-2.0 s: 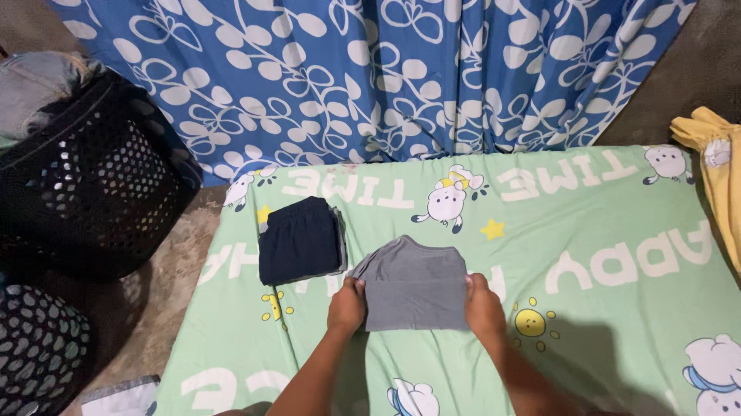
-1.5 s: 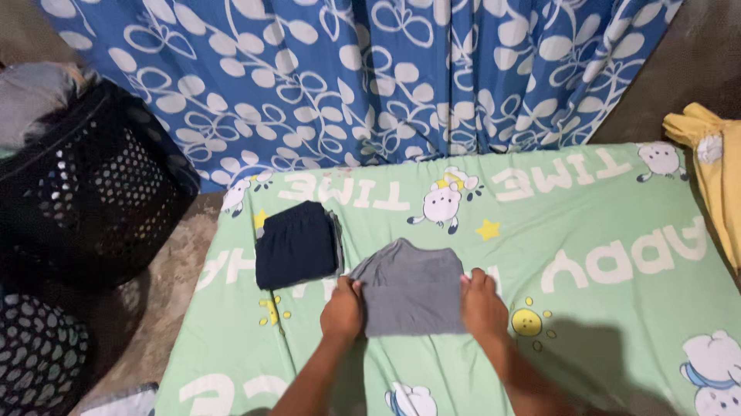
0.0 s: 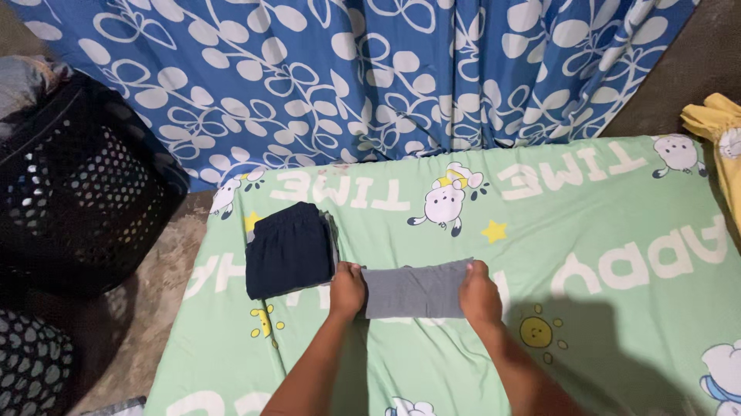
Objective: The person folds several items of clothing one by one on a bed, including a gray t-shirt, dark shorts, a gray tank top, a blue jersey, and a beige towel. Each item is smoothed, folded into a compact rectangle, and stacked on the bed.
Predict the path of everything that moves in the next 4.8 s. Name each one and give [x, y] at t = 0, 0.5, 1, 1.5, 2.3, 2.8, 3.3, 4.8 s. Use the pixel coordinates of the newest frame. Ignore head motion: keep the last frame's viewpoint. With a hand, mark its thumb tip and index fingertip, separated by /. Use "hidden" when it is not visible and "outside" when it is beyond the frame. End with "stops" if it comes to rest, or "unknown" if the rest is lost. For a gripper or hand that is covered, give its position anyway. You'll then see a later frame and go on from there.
gray tank top: [415, 291] [417, 289] [418, 285] [415, 289] [407, 288] [406, 284] [412, 284] [274, 242]
left hand: [354, 263]/[353, 267] [367, 258]/[354, 253] [393, 313]/[383, 272] [389, 307]/[384, 273] [386, 308]/[381, 273] [381, 307]/[379, 273] [383, 294]/[352, 286] [303, 251]/[295, 230]
right hand: [469, 271]/[474, 267] [459, 272]/[465, 257] [467, 295]/[455, 269] [453, 284]/[475, 272] [444, 285]/[448, 270] [454, 292]/[433, 264] [450, 282]/[473, 265] [312, 253]/[306, 231]

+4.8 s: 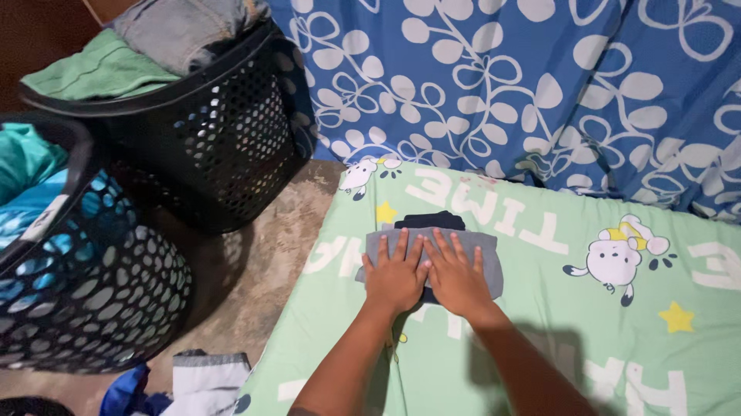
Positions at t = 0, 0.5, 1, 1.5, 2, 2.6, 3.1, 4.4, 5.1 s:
gray tank top: [432, 261] [422, 286] stops
blue and black jersey: [130, 394] [130, 394] [97, 401] [153, 360] outside [519, 292] [685, 390] outside outside
left hand: [425, 265]/[417, 238] [348, 275]/[323, 268] [159, 367]/[149, 349] [182, 354]/[172, 351] [27, 170]/[39, 166] outside [479, 138]/[434, 120] [657, 253]/[669, 238] [527, 210]/[515, 192]
right hand: [429, 268]/[426, 241] [399, 289]/[391, 255] [231, 354]/[218, 315] [304, 334]/[303, 307] [311, 318]/[315, 267] [560, 239]/[549, 222] outside [688, 362]/[669, 339] outside

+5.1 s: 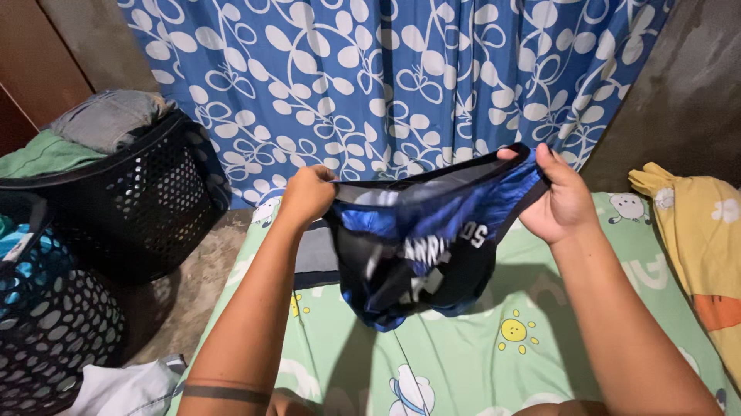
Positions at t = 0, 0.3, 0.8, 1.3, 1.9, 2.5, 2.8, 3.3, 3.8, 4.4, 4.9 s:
blue and black jersey: [423, 248] [427, 261] [421, 285] [419, 280] [425, 276] [427, 257] [440, 209] [410, 241] [416, 273] [423, 281] [406, 277]
left hand: [334, 184]/[333, 179] [345, 212]/[353, 226] [357, 227]/[358, 225] [346, 228]/[349, 207] [344, 226]/[351, 205] [344, 182]/[349, 180] [332, 87]/[334, 84] [338, 122]/[342, 126] [410, 164]/[407, 166] [434, 203]/[429, 187] [394, 200]/[401, 186]
right hand: [545, 147]/[524, 150] [527, 181]/[508, 190] [500, 225]/[485, 231] [513, 222]/[513, 206] [508, 228]/[508, 209] [525, 198]/[529, 192] [560, 103]/[567, 104] [502, 150]/[509, 151] [463, 167]/[469, 170] [455, 183]/[452, 184] [434, 262]/[420, 235]

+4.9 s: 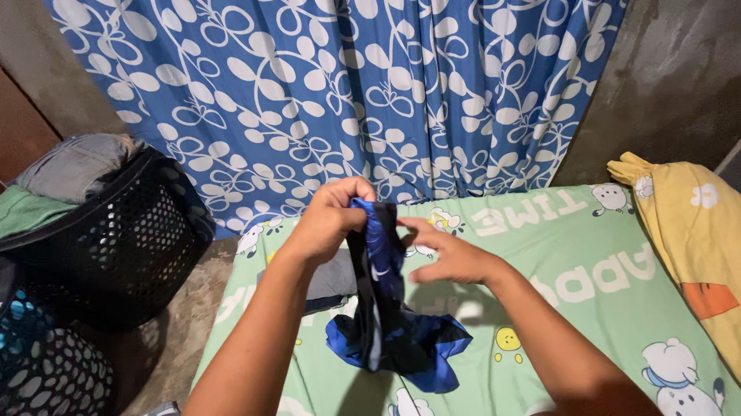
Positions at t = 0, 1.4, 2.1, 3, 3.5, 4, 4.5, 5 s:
blue and black jersey: [384, 300] [387, 219] [369, 186] [409, 261] [418, 292] [419, 279] [416, 249] [411, 263]
left hand: [365, 221]/[371, 207] [346, 74]/[365, 45] outside/[250, 11] [224, 196]/[244, 189] [356, 252]/[384, 248] [338, 244]/[359, 230] [323, 210]/[315, 193] [313, 212]/[315, 173]
right hand: [415, 279]/[399, 252] [395, 109]/[415, 79] [483, 161]/[487, 169] [502, 241]/[508, 232] [464, 184]/[451, 190] [496, 177]/[483, 174] [502, 183]/[509, 176] [518, 191]/[518, 165]

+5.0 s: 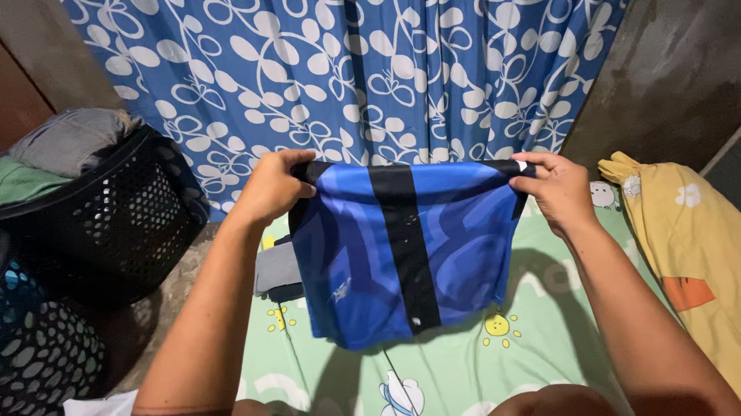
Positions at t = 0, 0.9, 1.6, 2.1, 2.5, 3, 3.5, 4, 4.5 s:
blue and black jersey: [408, 248] [402, 247] [437, 268] [434, 238] [420, 284] [418, 187] [402, 298] [410, 299] [403, 290]
left hand: [313, 194]/[316, 156] [303, 185]/[299, 170] [431, 128]/[445, 129] [413, 252]/[399, 212] [378, 210]/[376, 212] [379, 195]/[388, 188] [381, 380]/[387, 372] [382, 325]/[385, 315] [403, 309]/[393, 284]
right hand: [515, 182]/[516, 157] [528, 192]/[524, 178] [445, 127]/[454, 126] [441, 179]/[430, 168] [458, 188]/[448, 185] [459, 178]/[446, 172] [451, 359]/[438, 356] [447, 310]/[442, 300] [403, 309]/[399, 283]

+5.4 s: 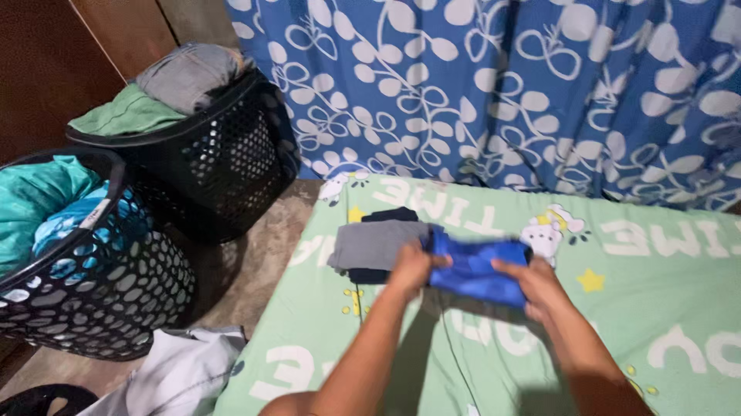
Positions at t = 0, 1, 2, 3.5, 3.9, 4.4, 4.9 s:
blue and black jersey: [479, 269] [378, 228] [382, 245] stops
beige towel: hidden hidden outside [485, 320] [478, 313] [492, 257] [493, 328]
left hand: [449, 262]/[442, 248] [396, 264]/[391, 237] [73, 406]/outside [461, 250]/[465, 257] [434, 248]/[435, 249] [377, 166]/[394, 169] [405, 308]/[408, 314]
right hand: [494, 264]/[495, 254] [399, 256]/[403, 230] [241, 304]/[241, 268] [551, 264]/[545, 256] [551, 263]/[546, 269] [648, 181]/[604, 180] [591, 319]/[579, 319]

